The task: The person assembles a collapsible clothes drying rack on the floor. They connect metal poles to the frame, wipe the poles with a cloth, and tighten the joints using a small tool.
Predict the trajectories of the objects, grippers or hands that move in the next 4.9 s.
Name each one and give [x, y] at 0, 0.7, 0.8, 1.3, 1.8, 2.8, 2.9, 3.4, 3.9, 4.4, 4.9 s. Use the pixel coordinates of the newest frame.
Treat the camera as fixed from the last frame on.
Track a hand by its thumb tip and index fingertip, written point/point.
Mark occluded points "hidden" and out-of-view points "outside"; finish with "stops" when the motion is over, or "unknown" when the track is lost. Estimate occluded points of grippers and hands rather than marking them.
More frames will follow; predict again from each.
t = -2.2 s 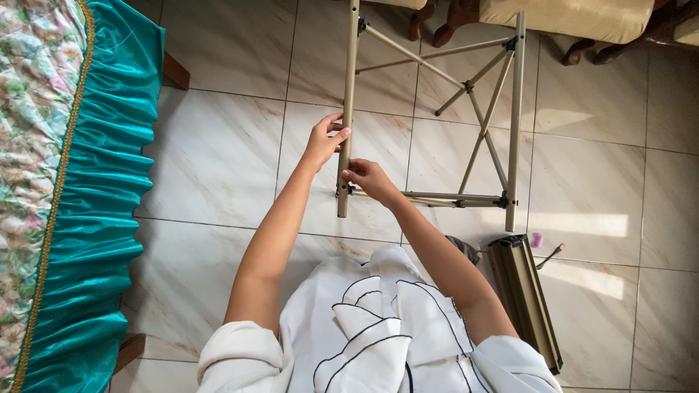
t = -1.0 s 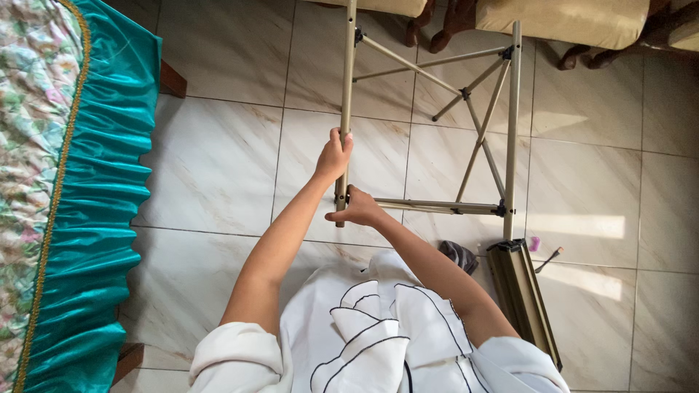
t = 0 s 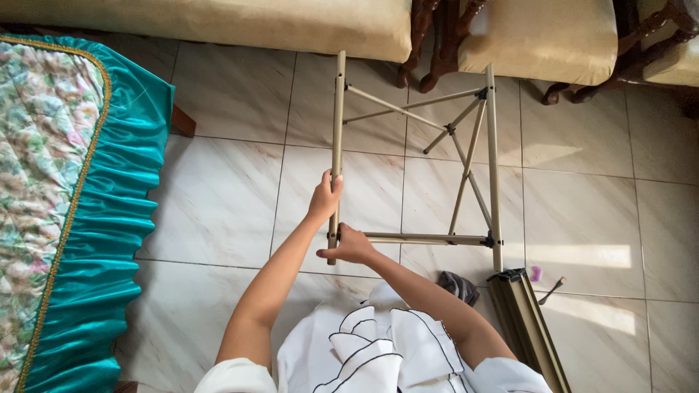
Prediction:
left hand: [341, 178]/[336, 173] [342, 177]/[338, 172] [341, 174]/[334, 162] [340, 137]/[328, 128] [352, 118]/[340, 101] [356, 125]/[344, 105] [355, 123]/[344, 104] [353, 127]/[343, 107] [353, 125]/[341, 102] [353, 128]/[343, 106] [350, 123]/[340, 110]
right hand: [320, 256]/[339, 238] [328, 256]/[339, 237] [330, 253]/[339, 237] [356, 188]/[354, 189] [359, 97]/[362, 83] [351, 92]/[349, 83] [352, 92]/[351, 82] [357, 90]/[353, 87] [358, 92]/[353, 90] [336, 94]/[352, 88] [337, 98]/[352, 85]

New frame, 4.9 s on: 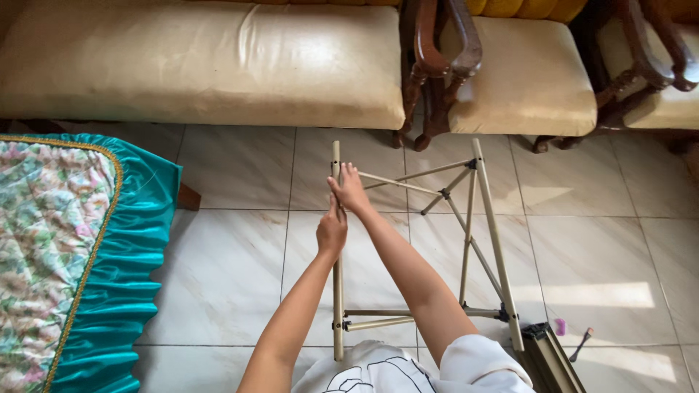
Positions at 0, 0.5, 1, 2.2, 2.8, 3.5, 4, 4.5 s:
beige metal folding rack frame: [419, 238] [412, 238] [410, 224] [403, 231] [405, 232] [355, 222] [358, 227] [363, 230]
left hand: [342, 206]/[332, 192] [337, 215]/[329, 207] [331, 222]/[329, 218] [325, 310]/[325, 301] [321, 298]/[335, 285] [335, 304]/[343, 300] [335, 314]/[337, 304] [337, 314]/[337, 308]
right hand: [328, 178]/[343, 163] [337, 209]/[339, 206] [334, 235]/[335, 229] [321, 328]/[335, 302] [336, 339]/[343, 312] [404, 351]/[390, 322] [448, 330]/[428, 312] [423, 321]/[426, 304]

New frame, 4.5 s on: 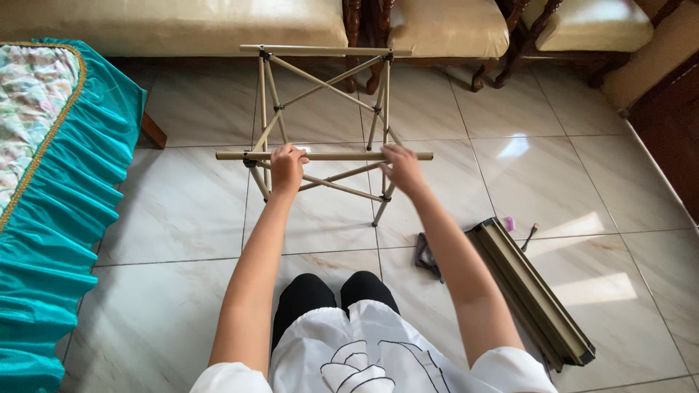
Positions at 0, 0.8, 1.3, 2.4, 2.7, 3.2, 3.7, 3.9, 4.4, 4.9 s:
left hand: [305, 157]/[305, 151] [311, 159]/[313, 156] [316, 160]/[316, 155] [375, 193]/[372, 196] [403, 207]/[400, 214] [443, 224]/[440, 230] [475, 236]/[469, 242] [487, 234]/[482, 240] [518, 219]/[512, 222] [530, 230]/[526, 230]
right hand: [382, 164]/[384, 149] [378, 162]/[379, 154] [383, 158]/[381, 151] [393, 183]/[393, 184] [407, 200]/[405, 204] [451, 228]/[452, 231] [471, 237]/[472, 239] [485, 234]/[485, 237] [518, 224]/[516, 227] [533, 235]/[532, 238]

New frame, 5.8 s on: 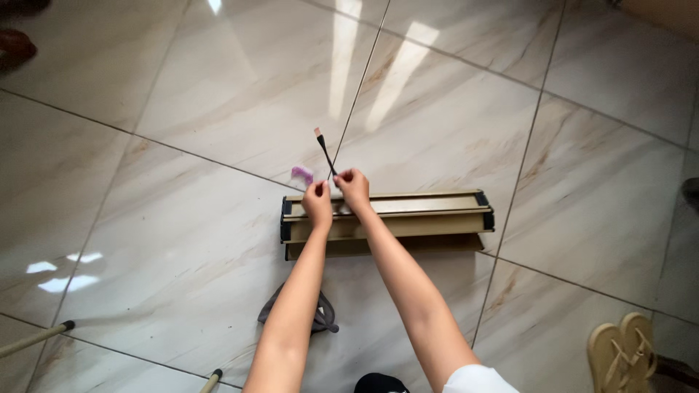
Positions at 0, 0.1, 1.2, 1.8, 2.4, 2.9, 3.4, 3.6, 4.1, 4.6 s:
beige metal folding rack frame: [31, 340] [31, 340] [31, 340] [31, 340] outside outside outside outside outside outside
small black-handled brush: [327, 154] [327, 161] [267, 280] outside outside outside outside outside outside outside
left hand: [326, 180]/[325, 182] [322, 186]/[320, 189] [283, 345]/[284, 336] outside outside outside outside outside outside outside
right hand: [334, 176]/[340, 177] [333, 184]/[336, 186] [297, 340]/[298, 335] outside outside outside outside outside outside outside

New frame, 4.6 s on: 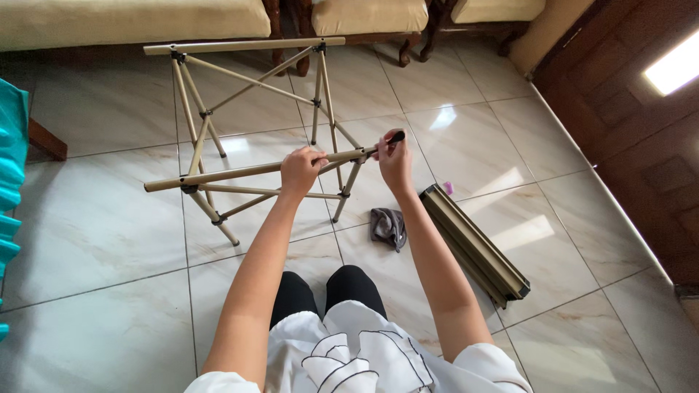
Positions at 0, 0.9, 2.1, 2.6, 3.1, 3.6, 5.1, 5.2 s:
small black-handled brush: [384, 143] [387, 140] [372, 140] [378, 142] [377, 149] [379, 138] [359, 167] [356, 171]
right hand: [381, 140]/[386, 139] [383, 136]/[387, 134] [371, 136]/[374, 133] [378, 134]/[381, 133] [370, 144]/[372, 142] [380, 130]/[382, 128] [355, 165]/[353, 161] [351, 171]/[349, 164]

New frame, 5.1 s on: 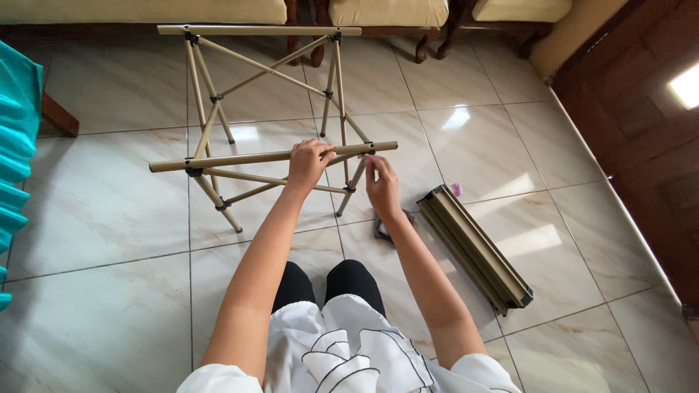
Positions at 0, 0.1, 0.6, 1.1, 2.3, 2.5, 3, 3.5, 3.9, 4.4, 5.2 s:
beige metal folding rack frame: [273, 120] [273, 120] [274, 120] [276, 123] [265, 119] [264, 117] [261, 117] stops
small black-handled brush: [371, 164] [367, 167] [368, 166] [376, 154] [243, 154] [222, 154] [204, 154] [183, 157] [165, 160] [198, 136] [191, 147]
left hand: [334, 154]/[331, 148] [334, 154]/[331, 147] [334, 155]/[331, 148] [325, 157]/[326, 151] [200, 175]/[195, 173] [201, 175]/[196, 172] [202, 176]/[196, 173] [202, 176]/[195, 171] [200, 175]/[195, 171] [198, 178]/[193, 175] [197, 179]/[193, 178]
right hand: [367, 161]/[366, 157] [362, 166]/[361, 159] [366, 166]/[364, 163] [379, 149]/[376, 153] [237, 151]/[239, 153] [220, 154]/[221, 155] [200, 150]/[201, 153] [173, 155]/[177, 157] [159, 156]/[163, 159] [190, 133]/[193, 138] [187, 143]/[189, 147]

